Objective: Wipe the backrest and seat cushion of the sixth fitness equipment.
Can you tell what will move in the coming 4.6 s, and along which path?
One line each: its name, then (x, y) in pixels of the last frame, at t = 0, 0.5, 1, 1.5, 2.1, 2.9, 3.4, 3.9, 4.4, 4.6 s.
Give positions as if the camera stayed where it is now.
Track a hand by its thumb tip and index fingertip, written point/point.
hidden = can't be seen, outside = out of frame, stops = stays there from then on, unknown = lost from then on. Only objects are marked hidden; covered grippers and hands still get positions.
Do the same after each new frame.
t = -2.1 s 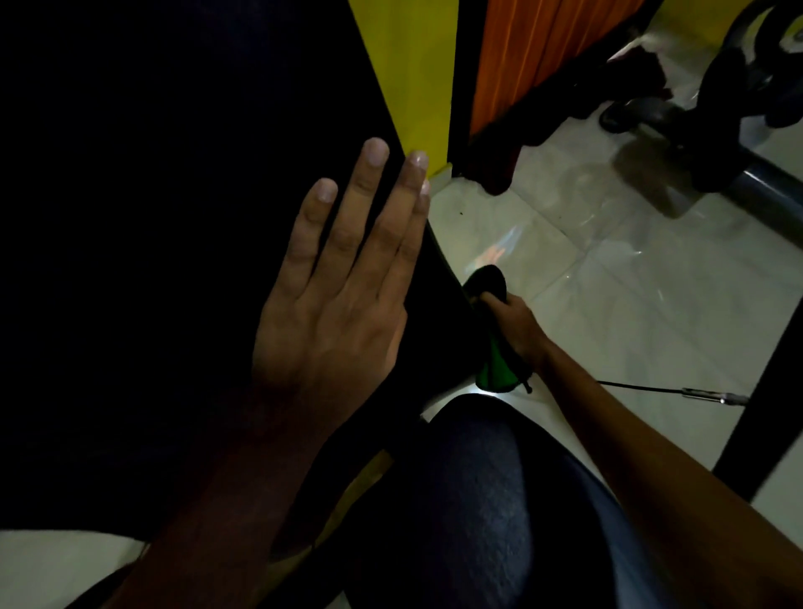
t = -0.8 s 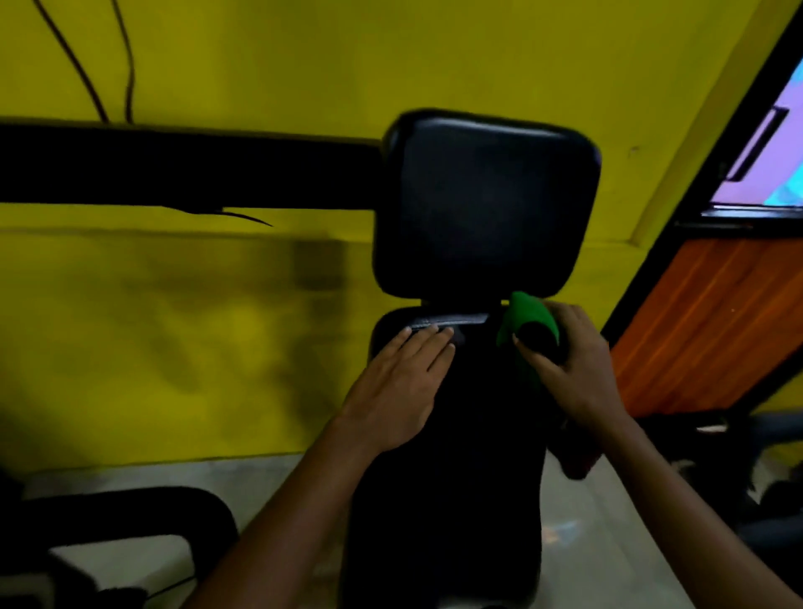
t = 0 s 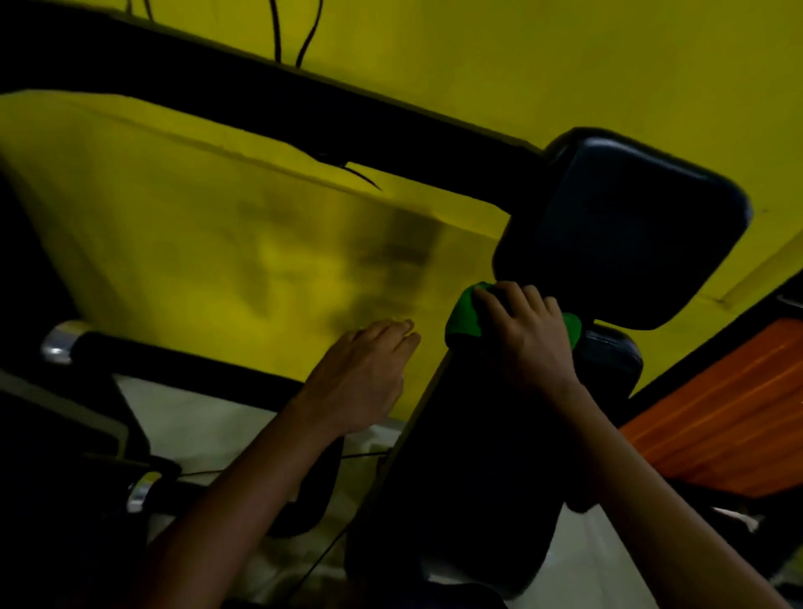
green and black towel: (483, 321) (463, 365) (476, 350) (458, 373) (454, 332) (441, 353) (419, 383) (407, 412) (391, 428) (402, 414)
left hand: (399, 373)/(409, 343) (342, 396)/(321, 388) (328, 407)/(312, 382) (390, 501)/(390, 446) (467, 520)/(447, 457) (419, 552)/(415, 490) outside/(391, 597) outside outside outside
right hand: (471, 337)/(486, 293) (421, 407)/(436, 400) (428, 394)/(436, 374) (409, 406)/(420, 398) (401, 381)/(413, 362) (390, 413)/(401, 390) (377, 433)/(386, 415) (377, 435)/(376, 430) (364, 478)/(366, 461) (367, 473)/(375, 453)

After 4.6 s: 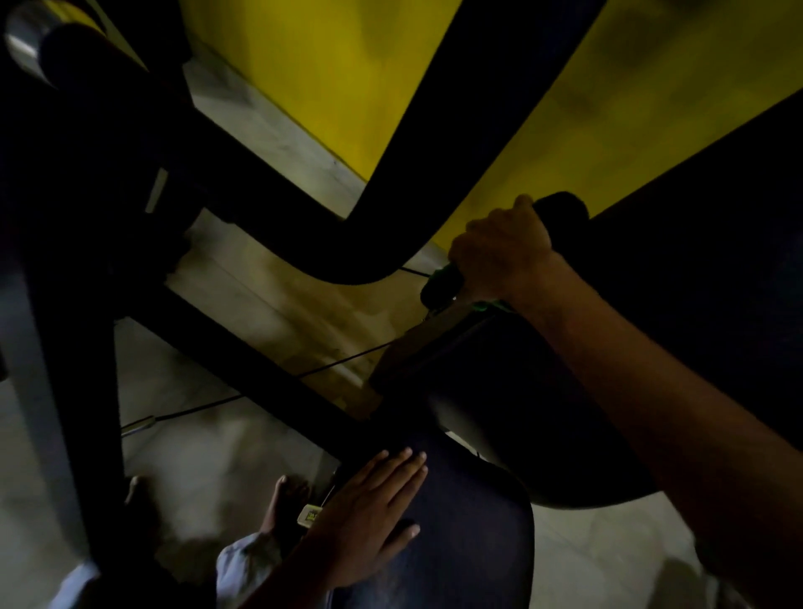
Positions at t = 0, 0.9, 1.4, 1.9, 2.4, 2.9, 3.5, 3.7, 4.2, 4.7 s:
green and black towel: (550, 229) (467, 280) (446, 293) (429, 304) (401, 317) outside hidden hidden hidden hidden
left hand: (418, 531)/(420, 474) (412, 503)/(425, 453) (407, 492)/(425, 423) (407, 489)/(429, 421) (391, 469)/(406, 418) (539, 388)/(536, 328) unknown
right hand: (453, 288)/(474, 268) (409, 323)/(413, 300) unknown

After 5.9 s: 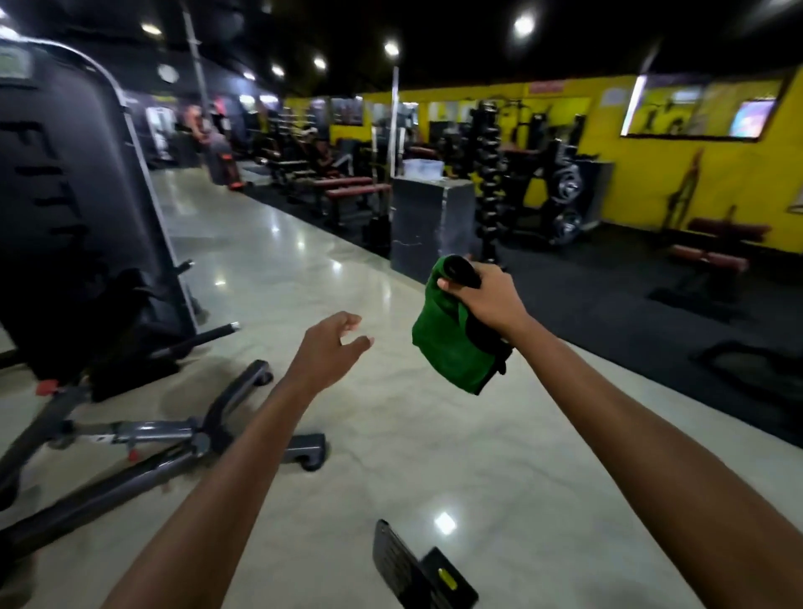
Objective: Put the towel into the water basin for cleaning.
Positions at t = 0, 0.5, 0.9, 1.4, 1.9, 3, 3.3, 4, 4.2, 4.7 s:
green and black towel: (458, 329) (670, 394) (757, 375) (730, 309) (633, 255) (527, 187) (490, 177) (458, 161) (449, 152) (429, 146)
left hand: (375, 337)/(363, 321) (554, 362)/(539, 340) (639, 340)/(620, 322) (643, 291)/(625, 278) (582, 243)/(568, 237) (493, 176)/(486, 171) (467, 166)/(461, 163) (433, 150)/(429, 147) (427, 148)/(422, 145) (413, 147)/(410, 145)
right hand: (445, 285)/(452, 289) (654, 328)/(668, 335) (739, 314)/(760, 320) (716, 260)/(714, 254) (626, 217)/(626, 215) (522, 158)/(524, 157) (493, 155)/(495, 156) (455, 139)/(461, 140) (446, 135)/(451, 135) (430, 128)/(435, 131)

